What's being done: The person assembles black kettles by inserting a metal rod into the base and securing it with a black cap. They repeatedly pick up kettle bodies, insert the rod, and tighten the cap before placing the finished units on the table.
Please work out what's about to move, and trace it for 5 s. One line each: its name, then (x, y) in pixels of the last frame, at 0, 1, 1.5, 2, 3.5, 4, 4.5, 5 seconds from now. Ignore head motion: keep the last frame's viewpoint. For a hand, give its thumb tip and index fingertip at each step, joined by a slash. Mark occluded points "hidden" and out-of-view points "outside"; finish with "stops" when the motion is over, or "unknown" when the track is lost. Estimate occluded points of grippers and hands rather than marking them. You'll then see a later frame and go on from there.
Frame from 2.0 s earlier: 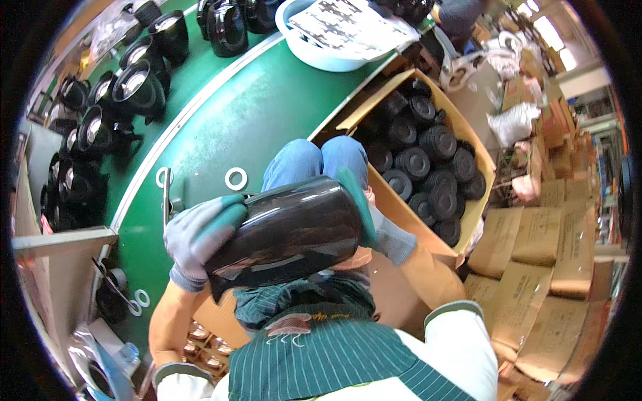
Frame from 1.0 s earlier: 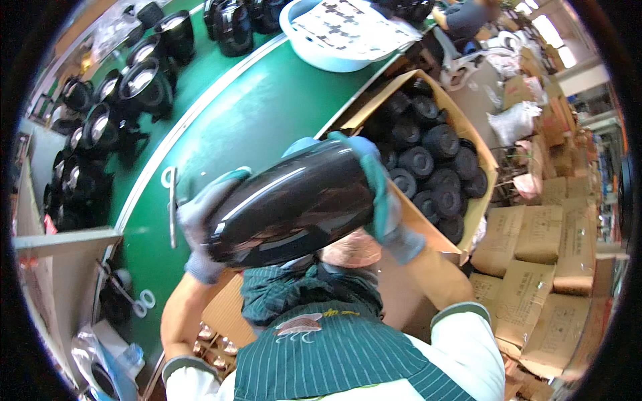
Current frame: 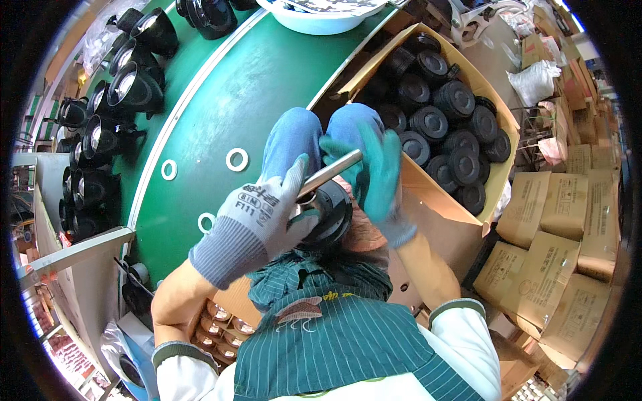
black kettle body: (321, 226) (319, 229) (319, 229) (311, 130) (186, 33) stops
black kettle body: (155, 32) (155, 32) (155, 32) (155, 32) (115, 17) (276, 168) (253, 200) (266, 212)
metal T-handle wrench: (316, 182) (321, 211) (248, 173) (186, 184) stops
round black base cap: hidden hidden hidden hidden hidden hidden (449, 170) (341, 196)
left hand: (309, 220)/(294, 159) (414, 165)/(423, 165) (215, 122)/(226, 112) (230, 203)/(210, 172) (100, 52)/(98, 33) (208, 206)/(192, 167) (226, 205)/(239, 196) (236, 210)/(255, 206)
right hand: (384, 142)/(345, 130) (260, 295)/(264, 278) (311, 270)/(320, 193) (367, 104)/(366, 86) (180, 64)/outside (314, 219)/(325, 164) (435, 144)/(481, 141) (337, 268)/(345, 158)

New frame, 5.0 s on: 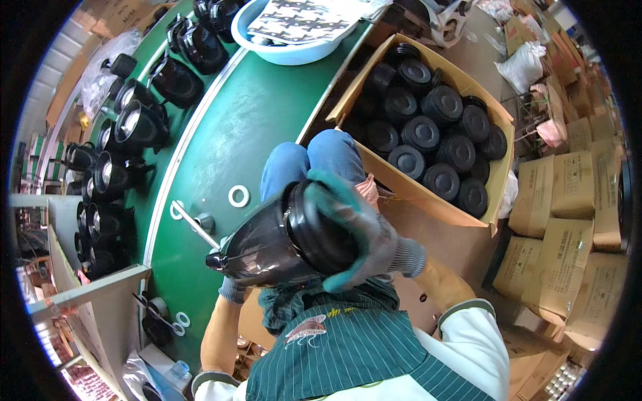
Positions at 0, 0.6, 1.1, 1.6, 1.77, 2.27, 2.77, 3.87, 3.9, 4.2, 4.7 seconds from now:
black kettle body: (269, 244) (266, 284) (275, 252) (270, 257) (273, 267) (286, 215) (283, 238) (291, 235) (299, 235) (273, 239) (327, 212)
round black base cap: (323, 228) (304, 289) (334, 238) (331, 253) (325, 265) (329, 195) (327, 222) (363, 205) (367, 206) (330, 224) (389, 172)
left hand: (244, 242)/(262, 238) (284, 270)/(308, 247) (265, 251)/(274, 221) (256, 244)/(273, 230) (260, 247)/(277, 231) (267, 245)/(279, 217) (265, 252)/(270, 220) (236, 247)/(238, 231) (239, 254)/(244, 239) (212, 235)/(231, 219) (281, 253)/(265, 218)
right hand: (330, 291)/(319, 195) (323, 344)/(283, 321) (338, 312)/(316, 212) (326, 298)/(306, 245) (323, 301)/(295, 280) (320, 258)/(344, 151) (321, 297)/(301, 205) (333, 214)/(324, 182) (330, 215)/(325, 187) (321, 280)/(309, 194) (362, 160)/(338, 142)

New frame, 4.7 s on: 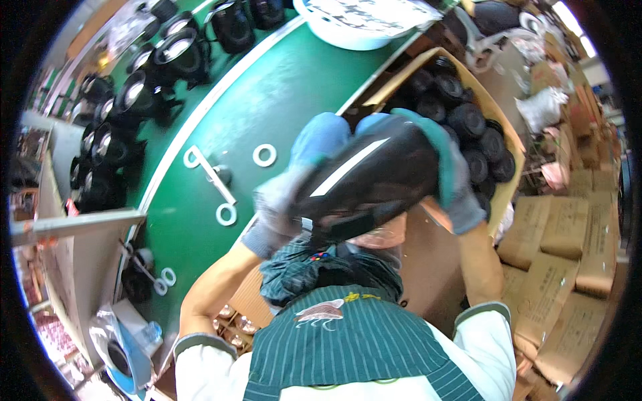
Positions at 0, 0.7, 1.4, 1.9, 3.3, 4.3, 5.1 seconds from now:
black kettle body: (366, 180) (340, 233) stops
metal T-handle wrench: (215, 175) (245, 138) (360, 169) (350, 180) (347, 181) (350, 183) (370, 201)
round black base cap: (431, 155) (344, 217) stops
left hand: (315, 210)/(314, 168) (243, 158)/(233, 133) (414, 228)/(407, 157) (328, 149)/(333, 118) (383, 142)/(392, 122) (362, 205)/(322, 183) (351, 224)/(364, 177)
right hand: (423, 133)/(400, 116) (402, 155)/(382, 129) (346, 152)/(331, 136) (419, 184)/(407, 206) (323, 267)/(338, 254) (351, 132)/(326, 134) (413, 174)/(399, 180)

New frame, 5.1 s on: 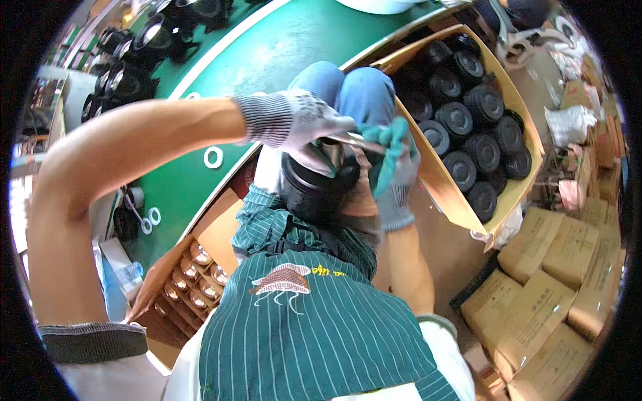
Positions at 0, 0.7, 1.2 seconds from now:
metal T-handle wrench: (336, 142) (337, 134) (312, 154)
left hand: (322, 173)/(345, 126) (334, 152)/(315, 129) (309, 122)/(306, 138)
right hand: (402, 131)/(385, 135) (395, 116)/(363, 130) (358, 175)/(358, 187)

